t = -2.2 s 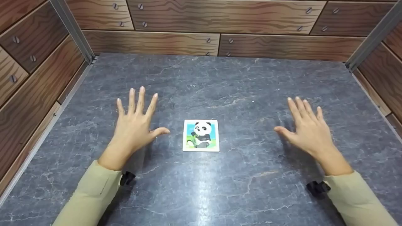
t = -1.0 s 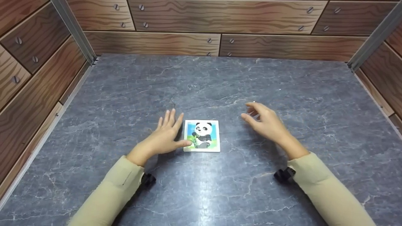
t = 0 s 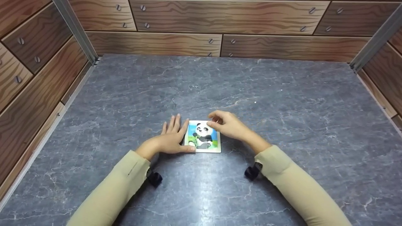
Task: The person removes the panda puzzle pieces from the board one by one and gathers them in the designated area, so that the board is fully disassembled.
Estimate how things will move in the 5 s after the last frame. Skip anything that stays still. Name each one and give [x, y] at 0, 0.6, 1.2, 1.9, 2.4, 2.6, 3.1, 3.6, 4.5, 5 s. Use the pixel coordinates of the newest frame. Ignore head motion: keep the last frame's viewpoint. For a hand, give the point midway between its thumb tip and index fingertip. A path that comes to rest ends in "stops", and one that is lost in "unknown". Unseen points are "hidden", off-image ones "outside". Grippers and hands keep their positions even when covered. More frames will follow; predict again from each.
right hand: [213, 124] [201, 125] [200, 127] [200, 126] [201, 127] [201, 127] [201, 125] [200, 122] [202, 125] [201, 126]

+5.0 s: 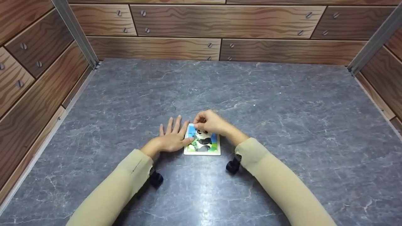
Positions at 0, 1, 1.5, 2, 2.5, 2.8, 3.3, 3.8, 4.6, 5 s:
blue sky corner puzzle piece: [192, 129] [197, 126] [218, 122] [244, 120] [251, 120] stops
left hand: [197, 131] [196, 132] [196, 139] unknown
right hand: [200, 129] [205, 124] [225, 121] [250, 118] [258, 118] [257, 118] [260, 118] [254, 119] [220, 127] [212, 127]

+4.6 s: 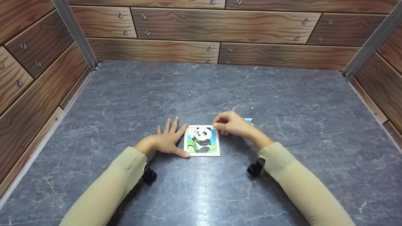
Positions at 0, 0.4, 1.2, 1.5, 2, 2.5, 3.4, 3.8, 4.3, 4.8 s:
right hand: [219, 129] [211, 129] stops

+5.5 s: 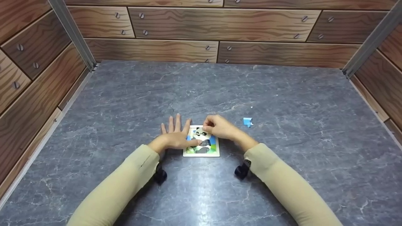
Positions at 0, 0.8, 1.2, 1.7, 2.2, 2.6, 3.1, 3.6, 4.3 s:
panda face puzzle piece: [201, 132] [204, 129] [226, 126] [256, 121] [268, 122] stops
left hand: [201, 132] [201, 131] [196, 137] [195, 141] [195, 141] unknown
right hand: [210, 132] [213, 128] [233, 126] [262, 122] [274, 122] [275, 122] [270, 122] [250, 128] [221, 135]

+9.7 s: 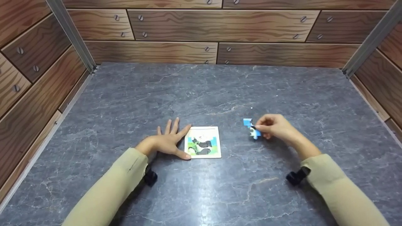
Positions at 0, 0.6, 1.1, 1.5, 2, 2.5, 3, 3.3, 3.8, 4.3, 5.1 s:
blue corner puzzle piece with panda ear: [255, 132] [290, 128] stops
right hand: [260, 130] [294, 127] [299, 123] [298, 122] [278, 133] [251, 138] [225, 142] [213, 141] [206, 138] [202, 137] [200, 140]

